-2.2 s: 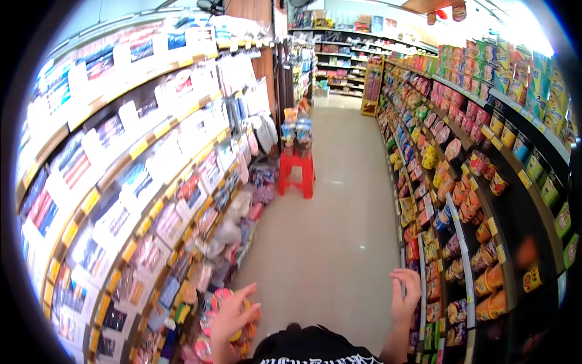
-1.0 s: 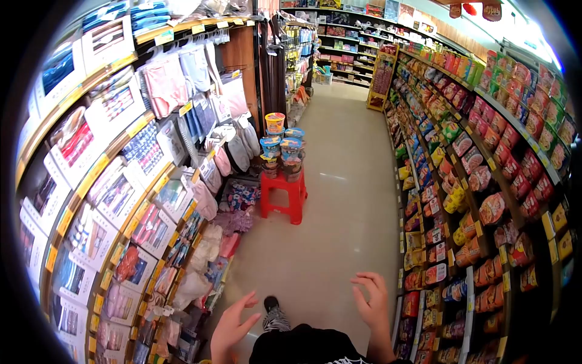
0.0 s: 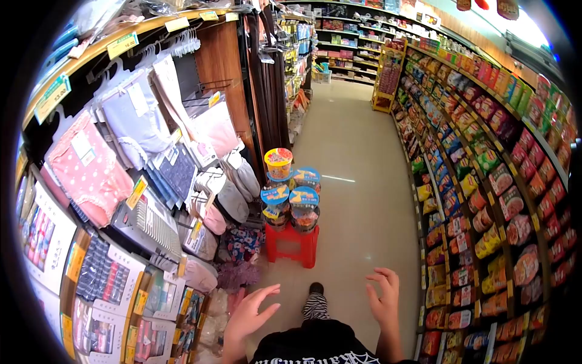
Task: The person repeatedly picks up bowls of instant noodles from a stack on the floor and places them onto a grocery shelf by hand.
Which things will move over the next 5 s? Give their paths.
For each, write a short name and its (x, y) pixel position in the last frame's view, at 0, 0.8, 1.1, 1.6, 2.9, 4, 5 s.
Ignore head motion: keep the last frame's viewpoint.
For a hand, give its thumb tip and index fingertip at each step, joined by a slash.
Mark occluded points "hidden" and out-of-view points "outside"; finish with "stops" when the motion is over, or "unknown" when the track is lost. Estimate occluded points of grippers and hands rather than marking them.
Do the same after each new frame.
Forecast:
yellow instant noodle bowl: (278, 162) (278, 162) (278, 162) (285, 159) (443, 327) hidden hidden
left hand: (279, 305)/(277, 285) (293, 176)/(289, 163) (287, 144)/(286, 133) (285, 146)/(277, 146) (416, 295)/(462, 281) unknown
right hand: (368, 285)/(370, 276) (367, 173)/(369, 166) (332, 144)/(332, 141) (293, 149)/(303, 148) (413, 342)/outside unknown

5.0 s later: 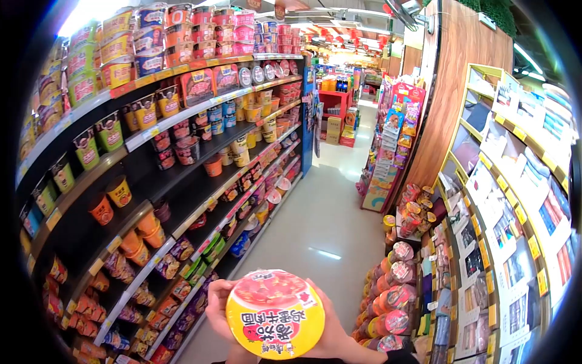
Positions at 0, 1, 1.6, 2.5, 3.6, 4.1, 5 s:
yellow instant noodle bowl: (275, 314) (268, 146) (279, 119) (267, 101) (268, 106) (268, 106) hidden
left hand: (213, 289)/(232, 282) (269, 166)/(262, 154) (282, 131)/(266, 125) (271, 108)/(256, 102) (285, 128)/(277, 129) (330, 143)/(329, 142) (398, 187)/(406, 190)
right hand: (285, 349)/(313, 284) (268, 158)/(285, 139) (286, 125)/(291, 114) (274, 106)/(277, 99) (285, 107)/(284, 109) (311, 121)/(311, 122) (377, 179)/(378, 177)

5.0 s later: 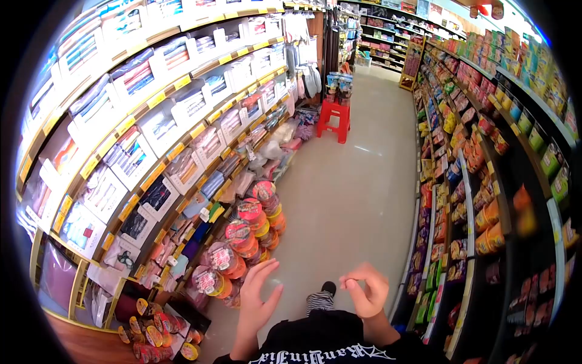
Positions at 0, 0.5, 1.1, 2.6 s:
left hand: (282, 285)/(277, 263) (333, 191)/(330, 172) (325, 104)/(324, 93) (360, 68)/(360, 65)
right hand: (345, 278)/(345, 278) (385, 174)/(383, 173) (370, 101)/(368, 101) (384, 71)/(384, 70)

